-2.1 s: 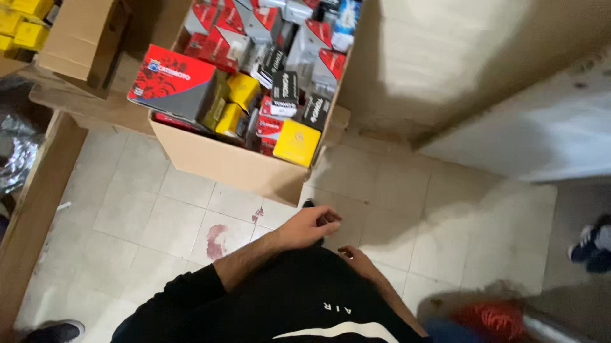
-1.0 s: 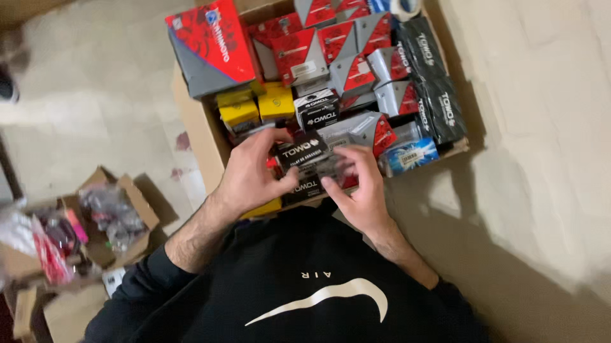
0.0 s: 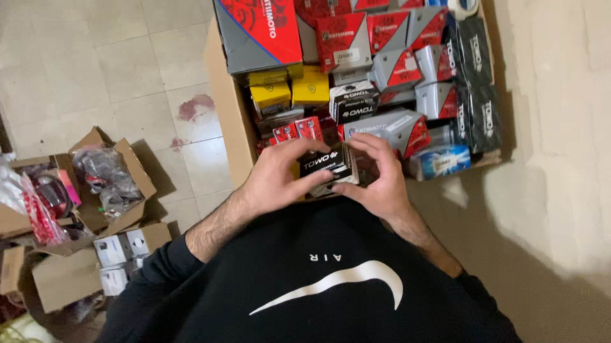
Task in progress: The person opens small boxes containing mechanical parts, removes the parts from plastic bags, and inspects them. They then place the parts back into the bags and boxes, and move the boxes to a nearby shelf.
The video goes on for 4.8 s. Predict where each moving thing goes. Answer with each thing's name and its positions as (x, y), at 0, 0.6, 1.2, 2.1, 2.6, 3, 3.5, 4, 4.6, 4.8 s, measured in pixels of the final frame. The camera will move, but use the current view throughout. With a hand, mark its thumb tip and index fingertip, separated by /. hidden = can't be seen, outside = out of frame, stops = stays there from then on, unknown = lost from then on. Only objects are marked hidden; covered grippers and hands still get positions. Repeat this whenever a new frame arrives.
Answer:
small black and white TOWO box: (327, 168) (317, 184) (336, 165) (336, 151) (301, 121) (304, 117) (277, 121) (271, 112) stops
black starter relay with wires: hidden hidden (340, 170) (345, 156) (400, 147) (370, 158) (349, 151) (325, 168) (323, 167) (329, 167)
small clear plastic bag: hidden hidden (336, 168) (342, 152) (397, 139) (369, 152) (346, 145) (329, 164) stops
left hand: (330, 179)/(329, 153) (310, 219)/(322, 145) (338, 189)/(310, 157) (341, 171)/(328, 153) (308, 153)/(282, 107) (306, 150)/(301, 105) (287, 147)/(277, 118) (331, 178)/(318, 147) (332, 183)/(315, 146) (334, 183)/(319, 150)
right hand: (326, 191)/(352, 135) (309, 207)/(329, 162) (340, 200)/(367, 153) (348, 160)/(355, 156) (411, 119)/(409, 122) (385, 132)/(374, 131) (348, 171)/(357, 124) (321, 186)/(340, 161) (336, 179)/(354, 167) (344, 181)/(351, 181)

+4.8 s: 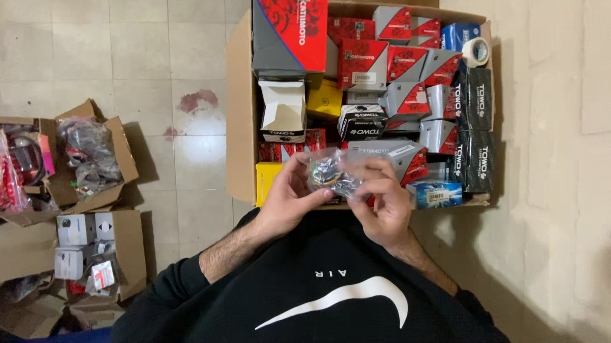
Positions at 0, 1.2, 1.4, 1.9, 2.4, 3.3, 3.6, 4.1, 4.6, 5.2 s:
black starter relay with wires: (331, 175) (364, 172) (394, 159) (357, 178) (330, 179) (298, 181) (331, 177) (363, 176) (360, 177) (344, 183)
small clear plastic bag: (330, 173) (345, 165) (326, 154) stops
left hand: (332, 193)/(322, 159) (330, 173)/(341, 171) (305, 159)/(320, 158) (356, 196)/(349, 160) (332, 190)/(328, 161) (306, 198)/(302, 162) (342, 189)/(335, 157) (388, 186)/(372, 155) (380, 194)/(368, 158) (363, 200)/(355, 164)
right hand: (346, 190)/(352, 191) (363, 191)/(361, 160) (389, 175)/(383, 150) (355, 189)/(360, 159) (350, 171)/(345, 164) (316, 177)/(314, 170) (350, 161)/(345, 163) (375, 170)/(372, 151) (375, 176)/(370, 159) (371, 169)/(358, 170)

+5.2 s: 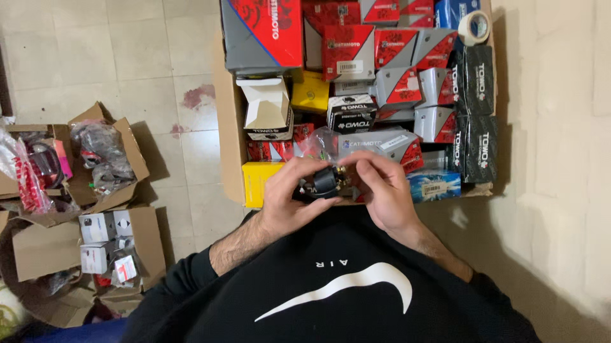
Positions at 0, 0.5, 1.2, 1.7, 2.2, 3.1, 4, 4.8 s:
black starter relay with wires: (326, 181) (312, 185) (309, 201) (311, 200) (308, 200) (305, 194) (289, 167) (300, 187)
left hand: (344, 199)/(332, 163) (330, 201)/(315, 166) (329, 223)/(306, 180) (331, 220)/(307, 180) (330, 222)/(303, 183) (326, 216)/(299, 177) (274, 179)/(291, 161) (309, 207)/(300, 167)
right hand: (355, 164)/(343, 165) (350, 172)/(333, 152) (315, 214)/(330, 170) (324, 208)/(337, 177) (332, 197)/(328, 181) (318, 201)/(328, 174) (300, 208)/(311, 184) (342, 191)/(343, 190)

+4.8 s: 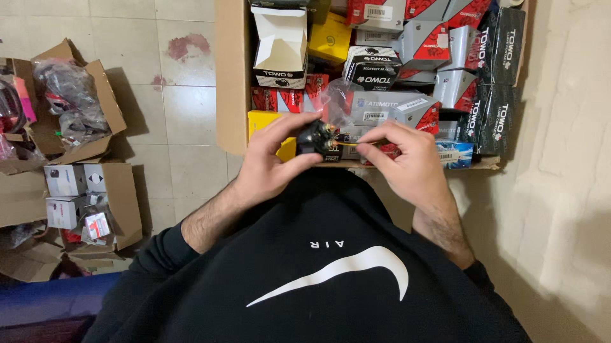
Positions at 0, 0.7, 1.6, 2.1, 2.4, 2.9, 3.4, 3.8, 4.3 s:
black starter relay with wires: (314, 138) (317, 138) (402, 118) (412, 111) (390, 118) (345, 150) (345, 146) (346, 144) (337, 148)
small clear plastic bag: (339, 105) (339, 105) (354, 101) (367, 107) (361, 118) (355, 151) (363, 143) (354, 137) (362, 152)
left hand: (323, 160)/(318, 115) (331, 155)/(308, 128) (328, 131)/(317, 89) (324, 132)/(319, 118) (320, 139)/(315, 124) (336, 165)/(341, 131) (338, 153)/(342, 119) (336, 140)/(327, 128) (334, 151)/(338, 117)
right hand: (358, 148)/(359, 146) (320, 157)/(324, 152) (401, 136)/(417, 112) (410, 123)/(427, 100) (395, 128)/(398, 108) (359, 163)/(369, 134) (352, 158)/(353, 153) (346, 160)/(366, 102) (378, 139)/(377, 138)

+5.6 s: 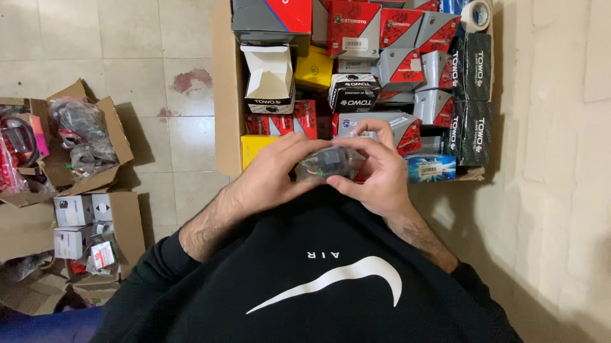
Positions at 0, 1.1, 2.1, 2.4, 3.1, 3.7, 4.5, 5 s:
small black and white TOWO box: (268, 82) (268, 82) (327, 132) (323, 148) (324, 150) (323, 152) (331, 148) (333, 154)
black starter relay with wires: (330, 162) (330, 147) (321, 160) (335, 156) (318, 162) hidden hidden hidden
small clear plastic bag: (327, 164) (328, 151) (320, 160) (335, 156) (318, 160) (317, 160) (327, 153) hidden
left hand: (326, 191)/(327, 148) (312, 161)/(309, 157) (304, 159)/(311, 150) (317, 164)/(308, 165) (326, 178)/(313, 129) (332, 186)/(315, 129) (332, 182)/(319, 136) (306, 180)/(325, 138)
right hand: (321, 181)/(332, 138) (328, 156)/(330, 118) (321, 187)/(307, 134) (326, 168)/(326, 126) (324, 173)/(327, 171) (326, 160)/(326, 158) (342, 193)/(357, 184) (323, 182)/(331, 160)

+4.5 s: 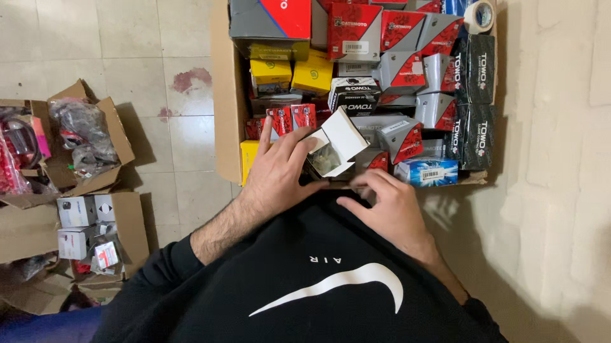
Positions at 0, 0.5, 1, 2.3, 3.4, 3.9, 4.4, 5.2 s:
small black and white TOWO box: (328, 154) (330, 161) (328, 165) (311, 169) (231, 223) (144, 183) outside outside
left hand: (330, 188)/(316, 142) (304, 185)/(322, 144) (330, 189)/(328, 157) (289, 174)/(300, 122) (239, 216)/(249, 172) (170, 183)/(181, 148) outside/(16, 78) outside
right hand: (339, 200)/(354, 190) (321, 188)/(329, 166) (356, 176)/(366, 129) (283, 193)/(308, 141) (211, 235)/(213, 199) (137, 199)/(123, 160) outside/(5, 72) outside

